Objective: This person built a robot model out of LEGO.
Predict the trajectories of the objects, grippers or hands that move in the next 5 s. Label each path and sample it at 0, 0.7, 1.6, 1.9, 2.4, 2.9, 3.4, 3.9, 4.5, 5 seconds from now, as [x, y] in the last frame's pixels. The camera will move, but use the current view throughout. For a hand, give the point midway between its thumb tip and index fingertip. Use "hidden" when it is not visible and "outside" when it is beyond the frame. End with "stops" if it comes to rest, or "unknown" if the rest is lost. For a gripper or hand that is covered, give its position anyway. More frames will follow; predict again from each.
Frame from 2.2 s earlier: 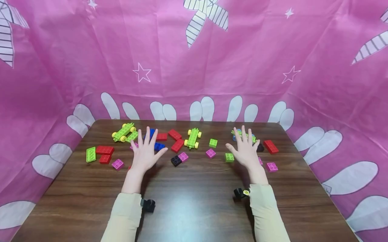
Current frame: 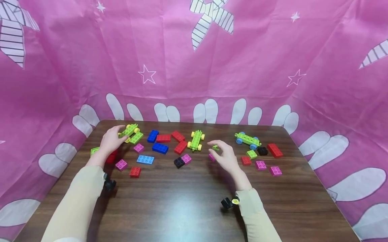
lime green car base with yellow wheels: [129, 132] [129, 131] [128, 130] [128, 127] [145, 126] [172, 137] [189, 151] [194, 160] [194, 168] [195, 176]
left hand: [127, 131] [128, 131] [126, 129] [126, 127] [144, 126] [173, 137] [189, 151] [196, 160] [196, 171] [197, 180]
right hand: [213, 147] [212, 150] [210, 149] [209, 150] [203, 150] [203, 149] [204, 152] [205, 158] [203, 167] [204, 173]

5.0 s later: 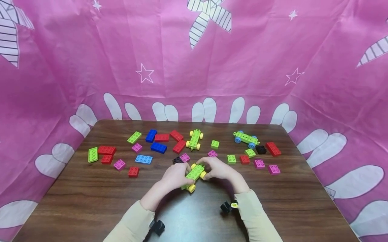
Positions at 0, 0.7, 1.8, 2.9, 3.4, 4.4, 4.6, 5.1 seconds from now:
lime green car base with yellow wheels: [194, 175] [194, 180] [194, 182] stops
right hand: [203, 173] [203, 175] [205, 176] [201, 176] [199, 159] [187, 160] stops

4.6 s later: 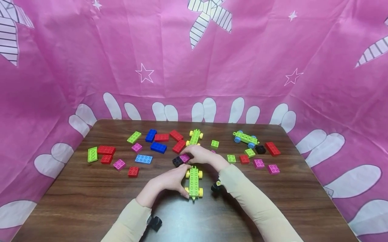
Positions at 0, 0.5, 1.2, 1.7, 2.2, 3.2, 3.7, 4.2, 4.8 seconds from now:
pink square brick: [185, 158] [185, 158] [190, 155] [193, 164] [195, 172] stops
right hand: [187, 160] [187, 159] [193, 155] [196, 166] [198, 176] stops

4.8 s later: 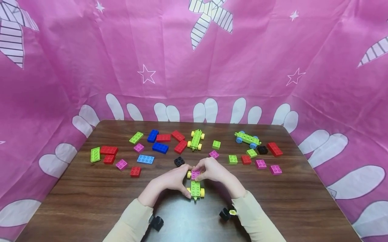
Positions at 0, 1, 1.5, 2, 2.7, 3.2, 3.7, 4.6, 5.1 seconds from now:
left hand: [196, 184] [196, 184] [196, 183] [196, 183] [196, 183] [196, 183] [194, 180] [141, 150] [105, 144]

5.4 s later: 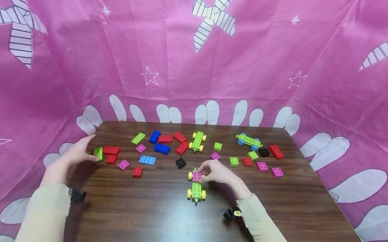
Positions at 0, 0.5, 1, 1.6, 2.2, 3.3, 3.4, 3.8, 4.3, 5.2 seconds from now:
lime green rectangular plate: [98, 154] [98, 154] [98, 154] [97, 153] [97, 148] [157, 141] [163, 143] [181, 150] [191, 157] [194, 158]
left hand: [97, 148] [99, 155] [100, 156] [101, 155] [101, 149] [163, 142] [169, 144] [186, 151] [197, 159] [199, 160]
right hand: [202, 179] [202, 179] [202, 179] [202, 179] [202, 179] [197, 161] [196, 159] stops

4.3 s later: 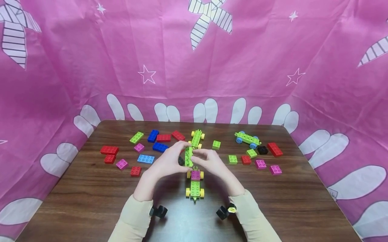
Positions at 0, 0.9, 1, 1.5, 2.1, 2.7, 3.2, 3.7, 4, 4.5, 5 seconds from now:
lime green rectangular plate: [189, 157] [192, 158] [192, 157] [193, 157] [188, 156] [192, 157] [192, 158] [194, 162] [194, 166] [195, 171] [196, 174]
left hand: [195, 158] [197, 159] [197, 158] [198, 159] [193, 157] [196, 157] [195, 159] [196, 164] [195, 168] [196, 173] [197, 176]
right hand: [194, 156] [195, 156] [195, 156] [196, 157] [199, 157] [195, 157] [195, 159] [197, 164] [196, 168] [197, 173] [198, 176]

